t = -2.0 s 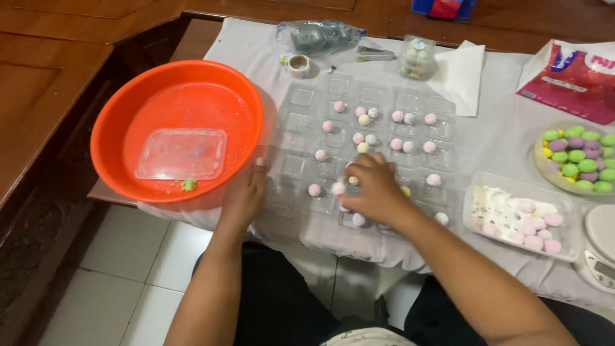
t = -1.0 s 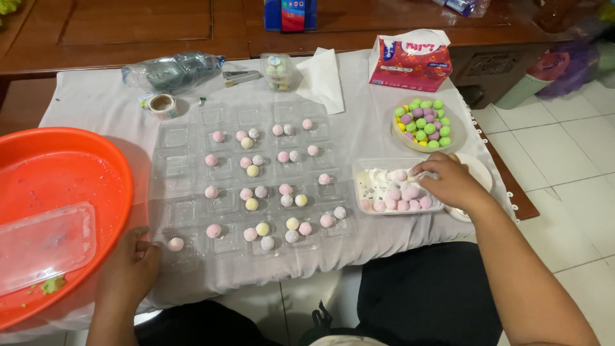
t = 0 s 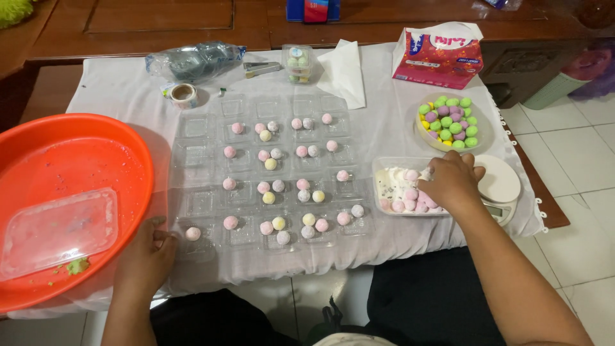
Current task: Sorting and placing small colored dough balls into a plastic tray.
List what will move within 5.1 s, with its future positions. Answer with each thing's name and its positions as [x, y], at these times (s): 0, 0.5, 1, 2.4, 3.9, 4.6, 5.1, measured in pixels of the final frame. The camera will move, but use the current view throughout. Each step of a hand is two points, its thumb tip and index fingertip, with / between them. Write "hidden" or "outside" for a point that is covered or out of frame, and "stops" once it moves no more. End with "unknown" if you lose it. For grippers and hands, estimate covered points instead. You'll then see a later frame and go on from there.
powdered pale yellow dough ball: [421, 180] [427, 176] [427, 175] [352, 230] stops
small clear clamshell box: [195, 140] [195, 140] [195, 140] [195, 140] [190, 133] [247, 127] [300, 162]
left hand: [170, 240]/[161, 225] [170, 241]/[161, 225] [171, 240]/[161, 224] [170, 237]/[165, 217] [172, 129]/[174, 127] [229, 137]/[229, 127] [294, 163]/[294, 153]
right hand: [422, 186]/[433, 177] [429, 185]/[435, 178] [432, 186]/[434, 177] [419, 183]/[429, 182] [440, 160]/[454, 151] [295, 125]/[313, 98] [320, 125]/[301, 133]

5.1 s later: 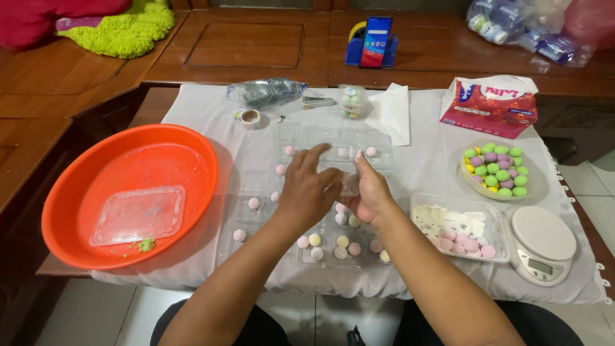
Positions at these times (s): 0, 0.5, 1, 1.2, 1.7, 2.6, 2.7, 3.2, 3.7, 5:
small clear clamshell box: [344, 183] [345, 173] [344, 175] [334, 174] [333, 179] [257, 166] [258, 167] [255, 176] stops
small clear clamshell box: hidden hidden hidden hidden [345, 192] [335, 154] [325, 149] [280, 151] [267, 150] hidden
left hand: [338, 182]/[340, 174] [357, 208]/[350, 208] [363, 206]/[337, 211] [355, 196]/[341, 204] [344, 194]/[341, 195] [246, 172]/[256, 174] [248, 175]/[254, 180] [249, 187]/[254, 190] [230, 168]/[236, 161] [264, 140]/[256, 145]
right hand: [366, 154]/[347, 159] [375, 151]/[356, 157] [381, 153]/[361, 159] [379, 153]/[359, 159] [357, 182]/[361, 156] [360, 176]/[376, 150] [349, 169]/[365, 143] [285, 156]/[306, 140] [269, 151]/[295, 121] [530, 223]/[523, 221]

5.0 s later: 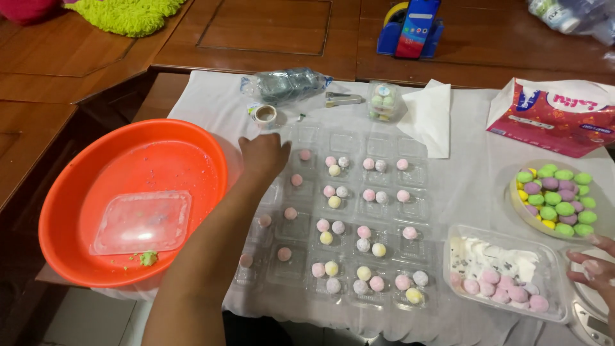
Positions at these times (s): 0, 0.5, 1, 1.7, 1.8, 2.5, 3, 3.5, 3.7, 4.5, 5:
powdered pink dough ball: hidden hidden hidden hidden hidden [480, 253] [489, 257] [381, 208] [282, 186] [275, 185] [275, 185]
left hand: [285, 142]/[275, 147] [270, 99]/[260, 111] [265, 167]/[267, 156] [285, 224]/[281, 198] [286, 232]/[282, 211] [289, 235]/[284, 218] [282, 228]/[278, 213] [251, 216]/[249, 205] [248, 221]/[255, 208] [261, 221]/[262, 204] [260, 220]/[258, 205]

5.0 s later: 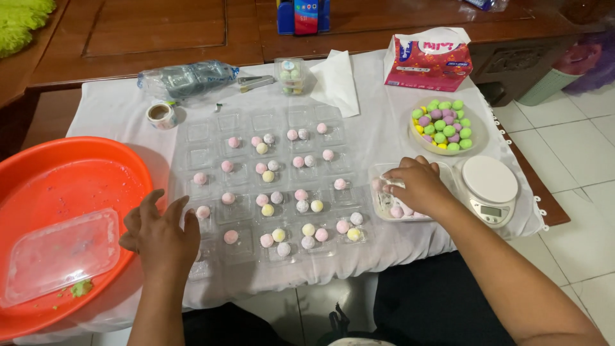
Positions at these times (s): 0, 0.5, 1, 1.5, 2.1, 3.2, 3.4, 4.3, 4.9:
round translucent bowl: [446, 128] [446, 128] [446, 128] [446, 128] [446, 128] [433, 129] [437, 125] [424, 139] [424, 141]
clear rectangular tub: [413, 192] [413, 192] [413, 192] [413, 192] [413, 192] [413, 192] [413, 192] [414, 180] [413, 180]
powdered pink dough ball: hidden hidden [378, 197] [345, 166] [196, 149] [202, 147] stops
left hand: [189, 214]/[184, 200] [194, 212]/[185, 199] [196, 212]/[186, 198] [178, 221]/[167, 208] [176, 213]/[167, 198] [393, 221]/[380, 160] [386, 225]/[385, 162] [387, 194]/[373, 135] [386, 186]/[371, 132]
right hand: [388, 189]/[387, 181] [380, 200]/[378, 193] [384, 207]/[379, 184] [356, 175]/[358, 158] [206, 152]/[206, 141] [466, 129]/[463, 115] [469, 125]/[473, 107] [467, 125]/[470, 92] [463, 120]/[467, 96]

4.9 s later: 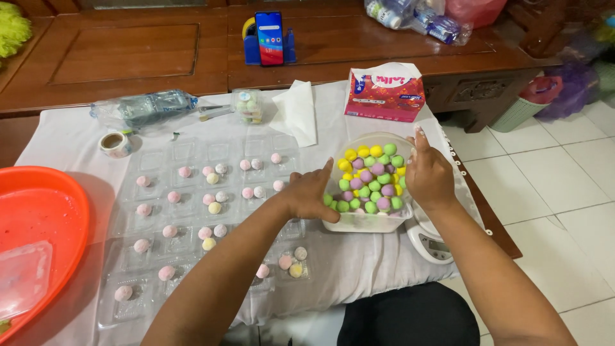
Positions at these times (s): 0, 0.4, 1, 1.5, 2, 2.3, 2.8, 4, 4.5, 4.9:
round translucent bowl: [375, 173] [374, 171] [375, 170] [387, 163] [397, 165] [388, 165] [409, 156] [414, 156] stops
bright yellow dough ball: hidden hidden hidden hidden hidden hidden [344, 185] [342, 186] [348, 177] [395, 179]
left hand: [337, 218]/[328, 162] [336, 228]/[329, 164] [334, 240]/[326, 173] [342, 237]/[336, 188] [329, 196]/[328, 186] [323, 193]/[327, 189] [328, 198]/[330, 191] [341, 194]/[336, 182] [348, 183]/[345, 175] [383, 186]/[382, 171]
right hand: [413, 153]/[415, 130] [417, 154]/[421, 132] [417, 157]/[419, 141] [430, 153]/[434, 129] [442, 155]/[445, 131] [432, 154]/[430, 132] [447, 155]/[454, 126] [370, 222]/[370, 204] [416, 168]/[428, 165] [397, 168]/[393, 164]

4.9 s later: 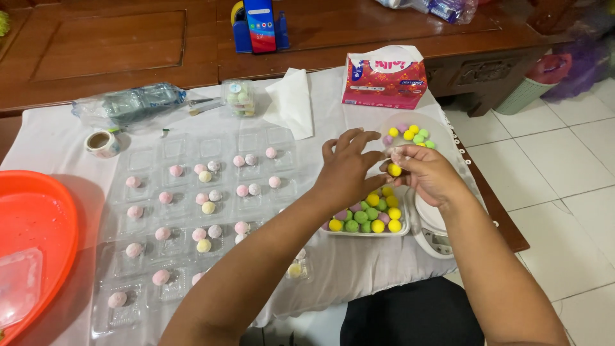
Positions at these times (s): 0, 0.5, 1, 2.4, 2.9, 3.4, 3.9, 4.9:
clear rectangular lid: [14, 285] [14, 285] [14, 285] outside outside [248, 153] [363, 198] [370, 198]
bright yellow dough ball: [394, 169] [407, 150] hidden hidden hidden hidden hidden hidden
left hand: [381, 178]/[380, 162] [302, 191]/[298, 192] [96, 232]/[76, 229] outside outside [146, 182]/[162, 170] [320, 204]/[312, 205] [361, 235]/[342, 170]
right hand: [397, 158]/[392, 153] [397, 174]/[400, 163] [370, 209]/[366, 199] [392, 181]/[397, 179] [388, 184]/[392, 181] [362, 185]/[366, 155] [402, 186]/[399, 168] [395, 184]/[387, 172]

